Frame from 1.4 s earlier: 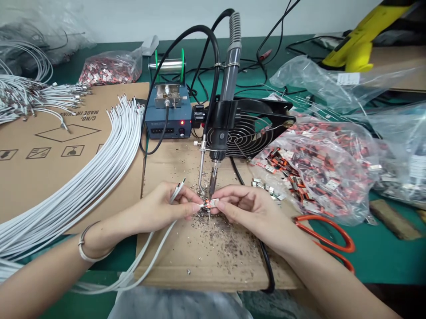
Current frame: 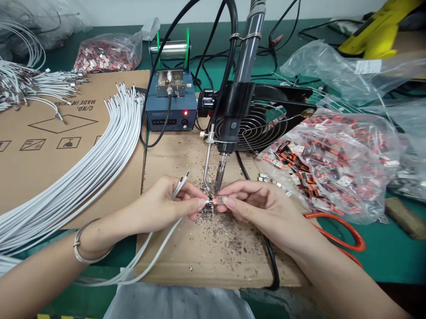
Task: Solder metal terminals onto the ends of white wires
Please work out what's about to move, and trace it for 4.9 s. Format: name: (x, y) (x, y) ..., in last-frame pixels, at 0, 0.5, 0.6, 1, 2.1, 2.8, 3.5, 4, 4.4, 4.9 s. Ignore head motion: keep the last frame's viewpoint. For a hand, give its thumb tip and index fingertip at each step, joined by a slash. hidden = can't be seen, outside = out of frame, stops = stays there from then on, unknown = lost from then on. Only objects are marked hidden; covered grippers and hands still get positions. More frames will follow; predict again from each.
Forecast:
white cable: (163, 244) (173, 288) outside outside hidden hidden hidden hidden hidden hidden
white cable: (143, 248) (141, 302) outside outside outside outside outside outside outside (161, 302)
white cable: (141, 250) (136, 305) outside outside outside outside outside outside outside (154, 254)
orange and silver terminal: (220, 200) (241, 248) (259, 291) outside hidden hidden hidden hidden hidden hidden
left hand: (209, 204)/(208, 204) (228, 247)/(220, 250) (244, 298)/(231, 291) (243, 318)/outside (223, 318)/(225, 318) outside outside (235, 313)/(217, 312) (236, 308)/(219, 312) (187, 254)/(182, 242)
right hand: (220, 199)/(217, 197) (241, 247)/(238, 244) (255, 285)/(250, 283) outside outside outside outside outside/(241, 316) outside (288, 161)/(284, 161)

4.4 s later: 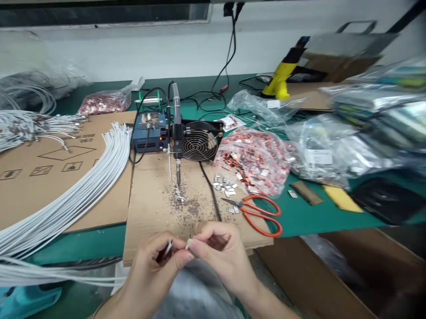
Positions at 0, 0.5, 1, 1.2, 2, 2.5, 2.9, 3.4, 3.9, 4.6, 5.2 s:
white cable: (113, 283) (145, 254) (138, 231) (142, 226) (142, 225) (143, 222) (143, 221) (142, 224) stops
white cable: (110, 279) (141, 226) (129, 236) (133, 230) (134, 228) (135, 224) (136, 222) (134, 226) stops
orange and silver terminal: hidden hidden (233, 160) (199, 189) (184, 187) stops
left hand: (191, 249)/(185, 262) (161, 220)/(160, 221) (171, 195)/(168, 200) (177, 194)/(175, 198) (177, 190)/(177, 194) (177, 191)/(177, 195) (178, 190)/(178, 195) (178, 191)/(177, 196) stops
right hand: (187, 244)/(200, 252) (232, 165)/(232, 166) (236, 165)/(236, 166) (200, 183)/(203, 184) (182, 186)/(183, 188) stops

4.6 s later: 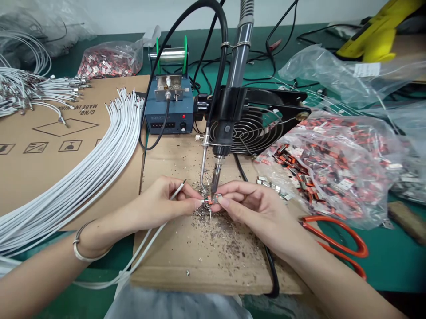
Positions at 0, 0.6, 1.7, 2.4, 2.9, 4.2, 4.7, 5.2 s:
white cable: (150, 245) (151, 245) (149, 248) (158, 267) hidden hidden hidden hidden
white cable: (140, 248) (140, 248) (138, 250) (134, 272) outside outside outside outside
orange and silver terminal: (216, 198) (217, 200) (216, 202) (228, 232) hidden hidden hidden hidden
left hand: (205, 203)/(200, 206) (206, 204)/(201, 207) (206, 205)/(202, 208) (215, 238)/(206, 246) outside/(218, 318) outside outside outside
right hand: (214, 199)/(211, 195) (217, 200)/(213, 196) (218, 201)/(213, 198) (227, 232)/(222, 228) outside/(265, 312) outside outside outside

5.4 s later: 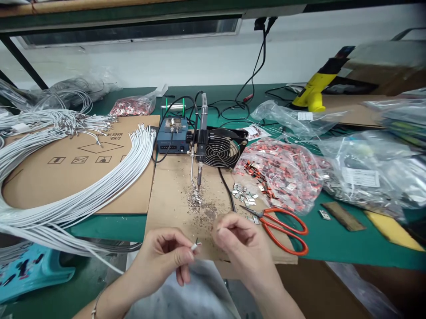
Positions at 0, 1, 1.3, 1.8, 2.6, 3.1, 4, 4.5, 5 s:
white cable: (113, 269) (123, 261) (119, 254) (158, 241) (152, 224) (153, 221) stops
left hand: (201, 252)/(196, 258) (206, 255)/(197, 262) (181, 229)/(175, 234) (178, 217)/(172, 225) (195, 191)/(193, 195) (197, 193)/(197, 196) stops
right hand: (210, 235)/(211, 239) (198, 246)/(208, 254) (242, 186)/(238, 183) unknown

